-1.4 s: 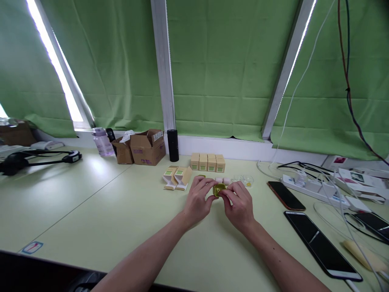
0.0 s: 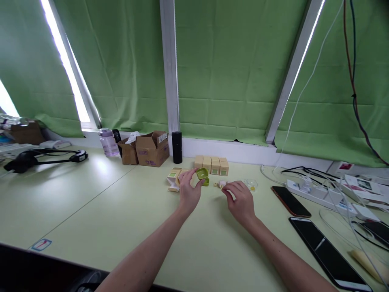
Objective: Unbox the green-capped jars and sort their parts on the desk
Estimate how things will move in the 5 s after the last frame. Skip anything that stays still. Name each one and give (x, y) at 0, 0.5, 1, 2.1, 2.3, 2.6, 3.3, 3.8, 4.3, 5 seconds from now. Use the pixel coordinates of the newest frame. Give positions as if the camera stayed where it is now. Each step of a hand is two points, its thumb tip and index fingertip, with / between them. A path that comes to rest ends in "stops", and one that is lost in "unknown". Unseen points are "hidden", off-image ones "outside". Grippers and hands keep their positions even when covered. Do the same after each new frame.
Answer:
green square jar cap: (202, 174) (200, 172) (199, 172) (205, 176) (200, 172) (198, 166) (196, 174) (197, 179) stops
left hand: (202, 179)/(199, 169) (200, 177)/(196, 169) (200, 176)/(196, 170) (202, 176)/(204, 180) (200, 173)/(198, 177) (197, 170)/(197, 170) (194, 177)/(195, 179) (195, 180)/(195, 183) (195, 183)/(195, 182) (213, 186)/(218, 181)
right hand: (226, 189)/(222, 192) (215, 182)/(211, 184) (216, 181)/(214, 183) (217, 210)/(213, 214) (216, 210)/(213, 214) (216, 210)/(212, 214) (216, 211)/(212, 214) (215, 211)/(212, 214) (216, 212)/(212, 215) (219, 199)/(214, 203)

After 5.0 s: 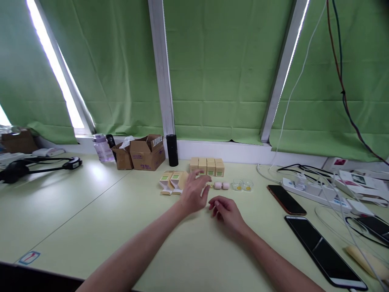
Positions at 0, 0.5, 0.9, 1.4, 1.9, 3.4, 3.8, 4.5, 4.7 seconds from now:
small beige carton with green label: (219, 169) (219, 169) (219, 169) (219, 169) (220, 170) (211, 200) stops
left hand: (207, 189)/(213, 183) (244, 268)/(250, 265) (249, 279)/(254, 274) (196, 188)/(199, 188) (196, 196)/(199, 198) (199, 197)/(204, 190) (202, 203)/(209, 192) (201, 199)/(204, 193) (200, 199)/(205, 193)

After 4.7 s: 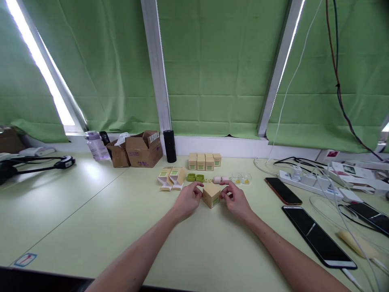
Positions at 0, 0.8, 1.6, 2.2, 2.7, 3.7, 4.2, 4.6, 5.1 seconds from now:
left hand: (199, 194)/(204, 188) (206, 202)/(205, 184) (210, 195)/(207, 182) (209, 195)/(214, 189) (210, 195)/(215, 188) (212, 199)/(216, 187) (208, 199)/(213, 184) (207, 198)/(214, 187) (207, 199)/(213, 179)
right hand: (223, 195)/(219, 186) (224, 195)/(220, 186) (221, 193)/(221, 180) (221, 197)/(220, 182) (222, 198)/(220, 181) (221, 197)/(220, 182) (225, 191)/(224, 180) (234, 186)/(231, 175) (232, 190)/(221, 181)

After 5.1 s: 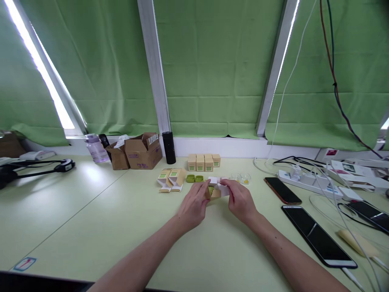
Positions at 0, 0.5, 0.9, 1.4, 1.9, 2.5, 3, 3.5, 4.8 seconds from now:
small beige carton with green label: (214, 191) (211, 190) (211, 191) (212, 191) (212, 192) (208, 183) (199, 179) (201, 179) (215, 183)
clear jar with green cap: hidden (211, 191) (211, 192) (214, 193) (216, 191) (226, 187) (222, 194) (221, 198) (221, 202)
left hand: (206, 200)/(211, 180) (205, 198)/(208, 180) (205, 200)/(209, 181) (207, 201)/(214, 184) (206, 198)/(214, 182) (202, 192)/(205, 174) (199, 183)/(192, 168) (195, 180)/(196, 175) (206, 190)/(207, 176)
right hand: (231, 191)/(219, 182) (223, 195)/(216, 188) (218, 199)/(214, 188) (219, 193)/(218, 195) (221, 190)/(221, 193) (232, 179)/(231, 182) (226, 184)/(225, 188) (223, 189)/(221, 192) (221, 185)/(217, 186)

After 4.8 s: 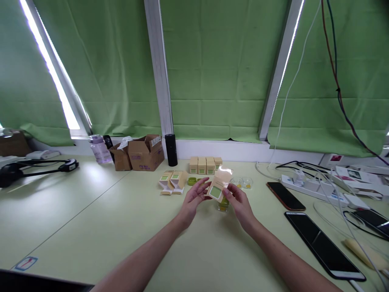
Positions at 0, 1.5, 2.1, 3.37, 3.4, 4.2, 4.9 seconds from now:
left hand: (208, 194)/(209, 179) (213, 199)/(211, 183) (212, 204)/(212, 182) (216, 202)/(211, 181) (216, 202)/(212, 181) (211, 199)/(211, 185) (213, 196)/(213, 187)

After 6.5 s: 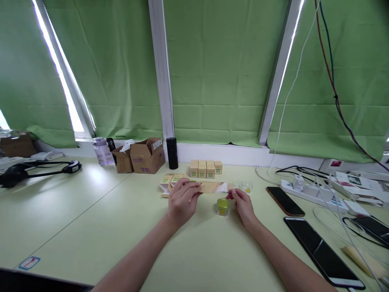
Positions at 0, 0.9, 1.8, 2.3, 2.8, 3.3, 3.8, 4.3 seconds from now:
small beige carton with green label: (207, 187) (171, 203) stops
clear jar with green cap: (222, 207) (222, 207) (222, 207) (223, 205) (216, 194) (222, 193) (219, 193) (217, 194)
left hand: (199, 191)/(201, 192) (167, 204)/(157, 210) (178, 195)/(178, 195) (223, 214)/(224, 200) (217, 197)/(214, 190) (213, 190)/(216, 194) (212, 189)/(215, 191) (213, 192)/(213, 187)
right hand: (231, 188)/(228, 193) (230, 189)/(226, 194) (229, 189)/(225, 194) (227, 192)/(225, 193) (220, 197)/(218, 194) (229, 190)/(219, 193) (226, 193)/(221, 191) (219, 200)/(224, 186)

